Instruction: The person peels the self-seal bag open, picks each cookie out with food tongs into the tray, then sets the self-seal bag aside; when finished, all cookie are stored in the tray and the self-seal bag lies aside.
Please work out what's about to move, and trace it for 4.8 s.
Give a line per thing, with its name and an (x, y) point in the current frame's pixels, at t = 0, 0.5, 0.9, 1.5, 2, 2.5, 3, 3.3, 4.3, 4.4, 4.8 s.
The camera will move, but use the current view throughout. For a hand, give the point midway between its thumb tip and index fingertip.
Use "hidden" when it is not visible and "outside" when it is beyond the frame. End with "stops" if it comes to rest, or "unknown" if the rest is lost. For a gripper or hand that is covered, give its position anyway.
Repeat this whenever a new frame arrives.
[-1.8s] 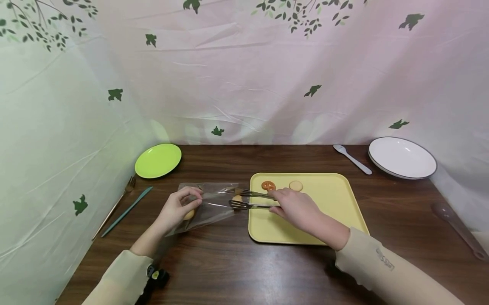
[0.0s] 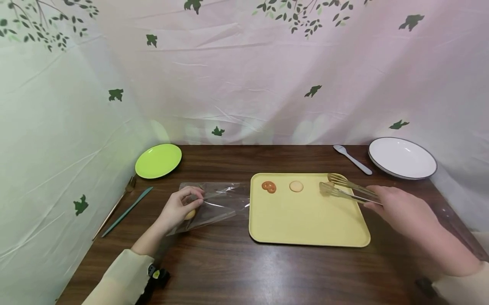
metal food tongs: (353, 191) (347, 191) (344, 191) (348, 190) (354, 191) (349, 191) (336, 189) (291, 201) (220, 204) (215, 206) (210, 210)
right hand: (375, 201) (364, 200) (365, 199) (367, 200) (369, 201) (368, 202) (352, 199) (308, 205) (231, 205) (227, 206) (218, 208)

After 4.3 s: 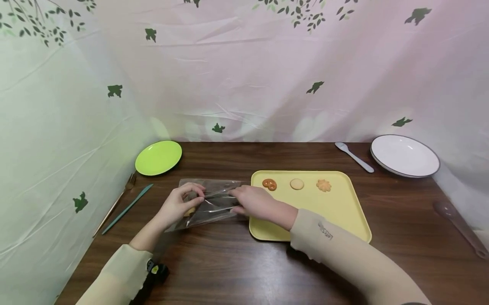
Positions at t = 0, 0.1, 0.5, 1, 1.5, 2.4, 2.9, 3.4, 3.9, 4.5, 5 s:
metal food tongs: (220, 202) (215, 204) (210, 208) (220, 202) (242, 201) (247, 201) (273, 199) (305, 208) (308, 209) (328, 200) (365, 197)
round cookie: (189, 212) (191, 211) (199, 209) (208, 206) (217, 204) (224, 203) (246, 199) (277, 205) stops
left hand: (205, 199) (205, 199) (205, 200) (205, 199) (205, 200) (206, 200) (206, 200) (206, 201) (205, 201) (211, 212) (213, 210)
right hand: (232, 203) (227, 204) (218, 206) (230, 203) (253, 202) (259, 204) (286, 203) (321, 214) (322, 214) (345, 208) (385, 208)

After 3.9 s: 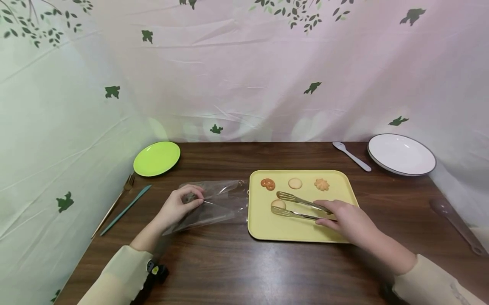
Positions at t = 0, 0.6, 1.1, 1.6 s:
metal food tongs: (306, 208) (326, 199) (362, 196) (397, 200)
left hand: (204, 202) (210, 212) stops
right hand: (320, 214) (342, 207) (382, 207) (417, 211)

